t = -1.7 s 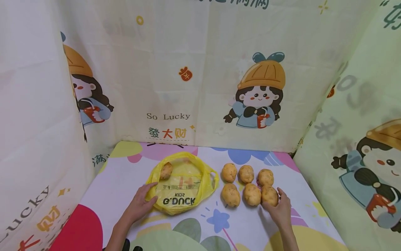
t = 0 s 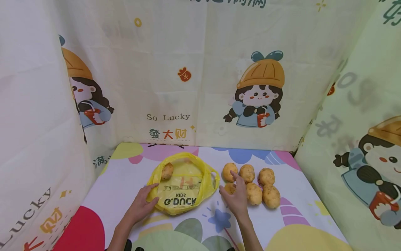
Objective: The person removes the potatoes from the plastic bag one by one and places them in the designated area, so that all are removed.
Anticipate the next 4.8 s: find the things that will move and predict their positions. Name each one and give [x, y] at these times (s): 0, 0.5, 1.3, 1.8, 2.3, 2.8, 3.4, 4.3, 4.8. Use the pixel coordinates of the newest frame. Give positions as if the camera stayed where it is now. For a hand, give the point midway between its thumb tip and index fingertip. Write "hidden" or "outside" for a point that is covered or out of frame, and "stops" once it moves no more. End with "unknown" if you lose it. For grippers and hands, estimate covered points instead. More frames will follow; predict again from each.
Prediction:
right hand: [226, 182] [202, 184] [180, 184] [172, 179] [167, 174] [167, 171] [165, 171] [164, 172] [167, 174]

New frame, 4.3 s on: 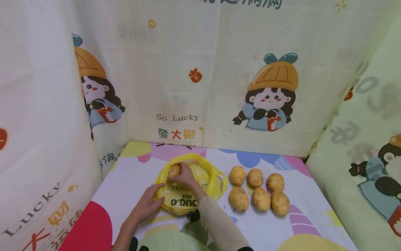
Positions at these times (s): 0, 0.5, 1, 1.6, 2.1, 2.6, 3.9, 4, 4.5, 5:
yellow-brown potato: [175, 172] [177, 173] [179, 177] [183, 180] [186, 183] [192, 187] [221, 201] [224, 202] [232, 205] [240, 207]
right hand: [171, 172] [175, 174] [178, 178] [182, 182] [186, 186] [192, 189] [223, 203] [225, 204] [233, 208] [241, 211]

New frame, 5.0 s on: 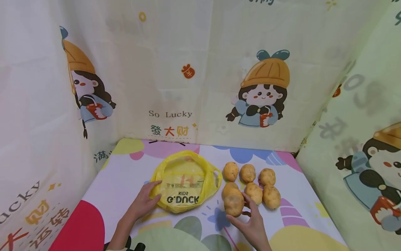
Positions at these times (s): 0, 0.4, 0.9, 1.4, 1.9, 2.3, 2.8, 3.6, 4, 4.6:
yellow-brown potato: [234, 202] [240, 201] [255, 196] [267, 197] [275, 197] [285, 198] [292, 199] [292, 201] [290, 200] [289, 200]
right hand: [235, 206] [243, 205] [259, 202] [271, 201] [281, 203] [290, 203] [295, 203] [296, 205] [294, 204] [293, 202]

